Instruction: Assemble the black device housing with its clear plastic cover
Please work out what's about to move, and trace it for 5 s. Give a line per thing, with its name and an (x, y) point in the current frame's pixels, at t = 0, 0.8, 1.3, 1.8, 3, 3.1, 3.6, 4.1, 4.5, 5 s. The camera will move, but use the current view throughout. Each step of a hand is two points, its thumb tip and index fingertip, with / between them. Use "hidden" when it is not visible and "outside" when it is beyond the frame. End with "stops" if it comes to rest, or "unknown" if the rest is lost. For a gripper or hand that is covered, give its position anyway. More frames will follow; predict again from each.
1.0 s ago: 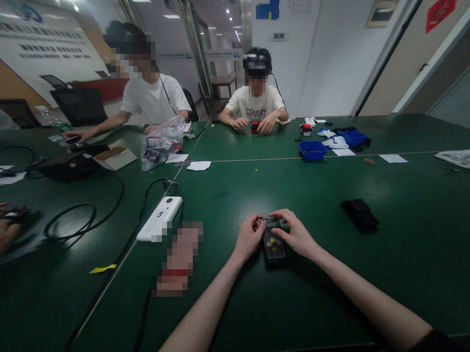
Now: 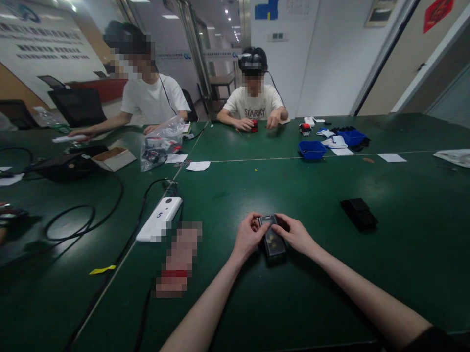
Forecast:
black device housing: (272, 239) (291, 206) (321, 189) (326, 186) (330, 188) stops
black device housing: (358, 214) (358, 214) (358, 214) (358, 214) (355, 208) (355, 206) (287, 228) (276, 244) stops
clear plastic cover: hidden hidden hidden hidden hidden hidden (358, 216) (358, 216) (358, 216) (350, 210)
right hand: (272, 227)/(268, 219) (291, 209)/(295, 186) (322, 192)/(317, 184) (324, 191)/(319, 184) (343, 199)/(353, 190) (343, 195)/(354, 186) (293, 210)/(282, 216) (279, 225)/(275, 225) (292, 219)/(289, 222) (342, 204)/(352, 206)

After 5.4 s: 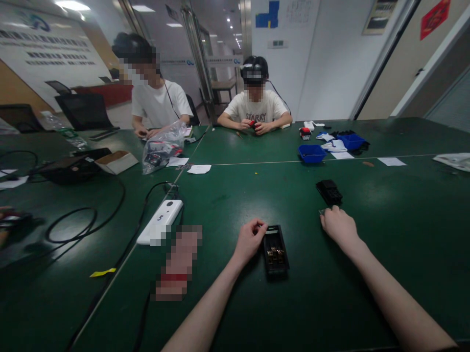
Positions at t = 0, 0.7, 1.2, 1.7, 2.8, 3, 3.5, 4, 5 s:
black device housing: (275, 250) (275, 250) (276, 251) (276, 250) (276, 251) (276, 251) (275, 248) (290, 230) (340, 227)
clear plastic cover: (325, 214) (293, 227) (276, 242) (276, 244) (276, 249) (276, 249) (275, 247) hidden hidden
right hand: (320, 214)/(325, 218) (294, 215)/(287, 207) (275, 237)/(276, 220) (275, 240)/(275, 222) (277, 242)/(272, 227) (276, 241)/(271, 226) (275, 238)/(272, 225) (289, 231)/(285, 207) (343, 218)/(344, 205)

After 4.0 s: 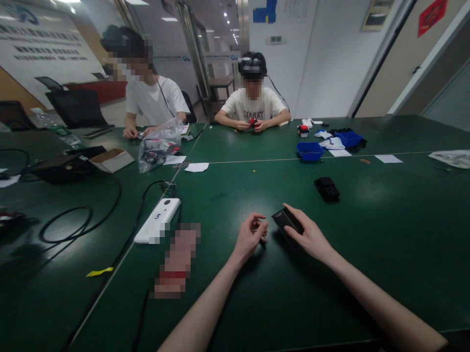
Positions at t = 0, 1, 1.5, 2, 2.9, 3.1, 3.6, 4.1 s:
black device housing: (327, 190) (327, 190) (324, 187) (305, 200) (270, 242) stops
black device housing: (289, 227) (338, 223) (363, 221) stops
clear plastic cover: hidden hidden hidden (326, 191) (326, 191) (326, 191) (324, 191) (287, 207)
right hand: (288, 227)/(284, 204) (341, 215)/(342, 202) (322, 189)/(331, 176) (305, 201)/(309, 187) (276, 228)/(269, 225) (277, 229)/(269, 225) (308, 201)/(317, 190) (288, 218)/(284, 211)

